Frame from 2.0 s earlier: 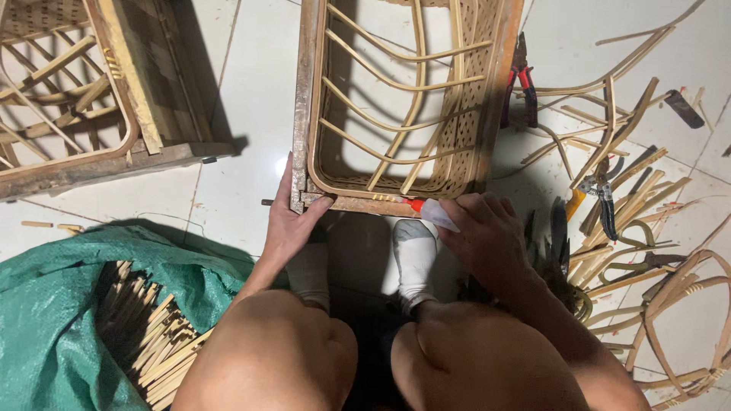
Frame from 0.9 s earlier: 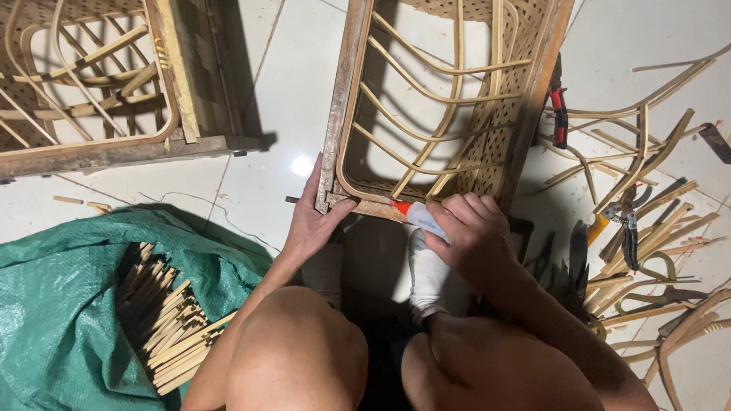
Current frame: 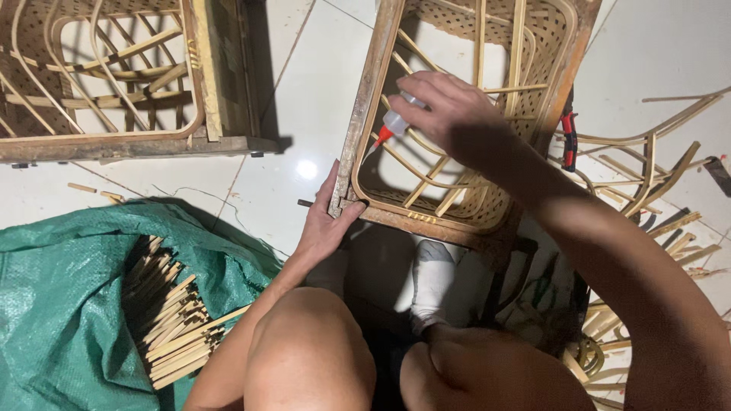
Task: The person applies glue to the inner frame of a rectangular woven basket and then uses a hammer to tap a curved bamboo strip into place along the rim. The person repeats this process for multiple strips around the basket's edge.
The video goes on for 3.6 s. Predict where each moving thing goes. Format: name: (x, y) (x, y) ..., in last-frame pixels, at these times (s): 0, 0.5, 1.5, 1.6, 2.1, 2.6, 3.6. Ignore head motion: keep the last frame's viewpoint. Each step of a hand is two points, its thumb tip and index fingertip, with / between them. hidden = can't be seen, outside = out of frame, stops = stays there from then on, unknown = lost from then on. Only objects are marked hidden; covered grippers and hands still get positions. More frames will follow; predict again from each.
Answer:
woven basket in wooden mold frame: (466, 105) (462, 103) (454, 101) (453, 100) (455, 99) (450, 101) (447, 104)
small glue bottle with red nozzle: (395, 121) (384, 119) (415, 33) (419, 22) (411, 20) outside outside
right hand: (415, 112)/(400, 100) (401, 115)/(384, 101) (433, 27)/(415, 8) (441, 15)/outside (441, 2)/outside outside outside

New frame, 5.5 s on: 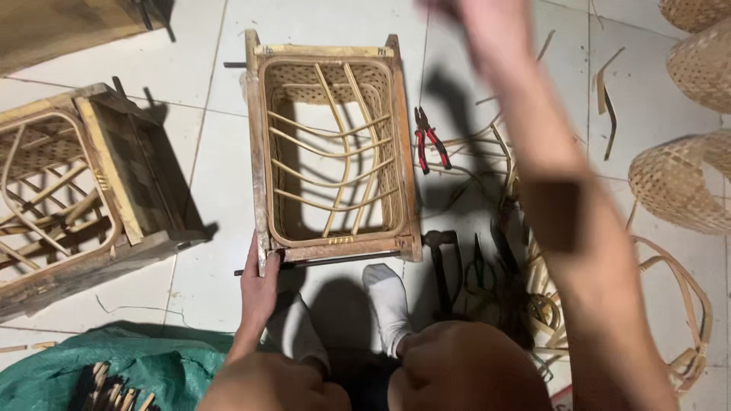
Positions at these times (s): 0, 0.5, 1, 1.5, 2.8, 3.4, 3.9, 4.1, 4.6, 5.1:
small glue bottle with red nozzle: hidden (408, 171) (409, 172) (409, 204) (412, 236) (412, 231) (394, 231) (386, 230) (370, 229) (405, 100)

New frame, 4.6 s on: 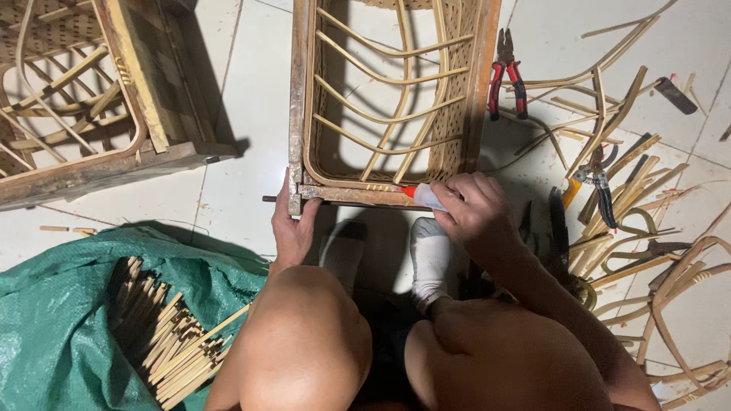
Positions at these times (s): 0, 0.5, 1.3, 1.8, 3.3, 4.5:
woven basket in wooden mold frame: (392, 78) (394, 73) (398, 82) (399, 90) outside (410, 68)
small glue bottle with red nozzle: (427, 195) (512, 44) outside (603, 22) hidden (606, 55)
left hand: (317, 197)/(290, 168) (310, 198)/(294, 170) (320, 202)/(296, 174) (274, 181)/(278, 158) outside (342, 229)/(341, 228)
right hand: (439, 210)/(436, 185) (505, 57)/(527, 27) outside (582, 27)/(597, 31) outside (469, 230)/(475, 219)

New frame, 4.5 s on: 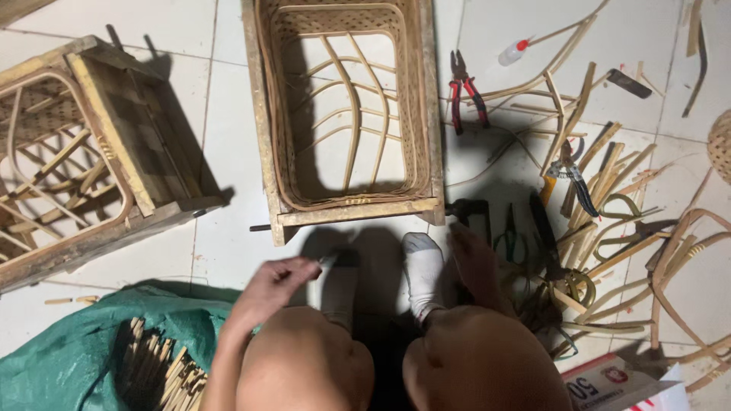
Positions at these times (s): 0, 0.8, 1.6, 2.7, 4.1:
dark-bladed knife with long wooden handle: (545, 231) (545, 231) hidden (531, 236) (456, 218)
left hand: (312, 266)/(315, 266) (391, 222)/(373, 196) (391, 228)/(376, 189) (384, 219)/(367, 191) (393, 217)/(395, 183)
right hand: (448, 241)/(452, 230) (475, 153)/(474, 145) (513, 76)/(500, 75) (526, 231)/(536, 223) (443, 223)/(434, 208)

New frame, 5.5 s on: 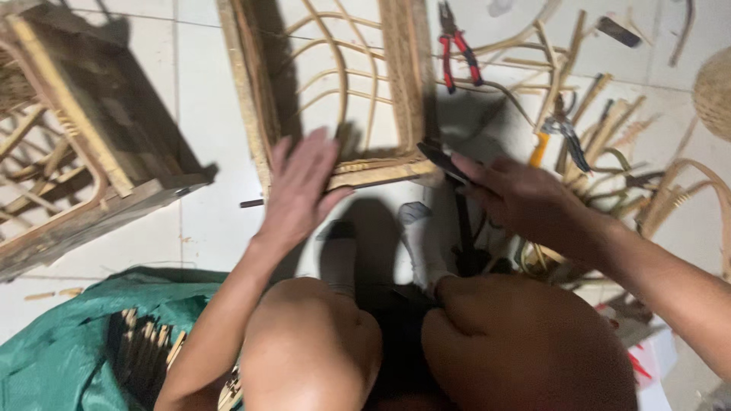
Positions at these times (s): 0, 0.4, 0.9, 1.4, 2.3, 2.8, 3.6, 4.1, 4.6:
woven basket in wooden mold frame: (333, 69) (343, 75) (340, 85) (338, 73) (327, 72) (338, 87) (340, 72) (345, 70) (342, 75)
dark-bladed knife with long wooden handle: (474, 183) (361, 214) (346, 210) (352, 218) hidden hidden (487, 82) (490, 69) outside
left hand: (347, 192)/(330, 143) (276, 178)/(256, 156) (293, 182)/(258, 152) (293, 179)/(256, 150) (292, 160)/(243, 145) (288, 168)/(252, 143) (274, 73)/(244, 67) (415, 93)/(403, 74) (435, 101)/(417, 83)
right hand: (464, 201)/(445, 164) (351, 232)/(340, 200) (319, 223)/(322, 202) (336, 230)/(322, 194) (265, 99)/(269, 89) (199, 35)/(227, 55) (461, 53)/(466, 60) (464, 34)/(462, 33) outside

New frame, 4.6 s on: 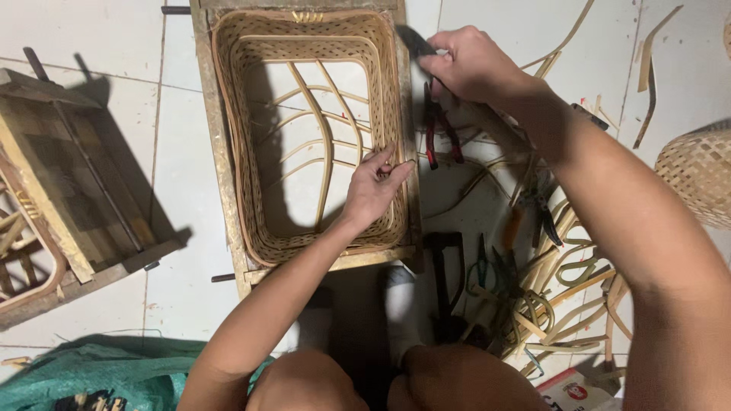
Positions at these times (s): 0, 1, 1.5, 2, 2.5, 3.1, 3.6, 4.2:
woven basket in wooden mold frame: (314, 135) (316, 148) (310, 140) (309, 139) (291, 148) (293, 147) (293, 149) (308, 136)
dark-bladed knife with long wooden handle: (453, 80) (453, 65) (458, 73) (488, 112) (460, 288) (455, 267) (456, 289) (460, 271)
left hand: (410, 168)/(391, 144) (356, 265)/(364, 247) (362, 256)/(364, 233) (357, 253)/(373, 233) (356, 259)/(362, 229) (357, 259)/(362, 230) (357, 258)/(358, 227) (338, 260)/(328, 236)
right hand: (425, 61)/(423, 63) (432, 66)/(441, 56) (421, 50)/(424, 54) (441, 81)/(448, 96) (427, 256)/(423, 260) (417, 236)/(427, 260) (422, 259)/(426, 267) (447, 278)/(420, 240)

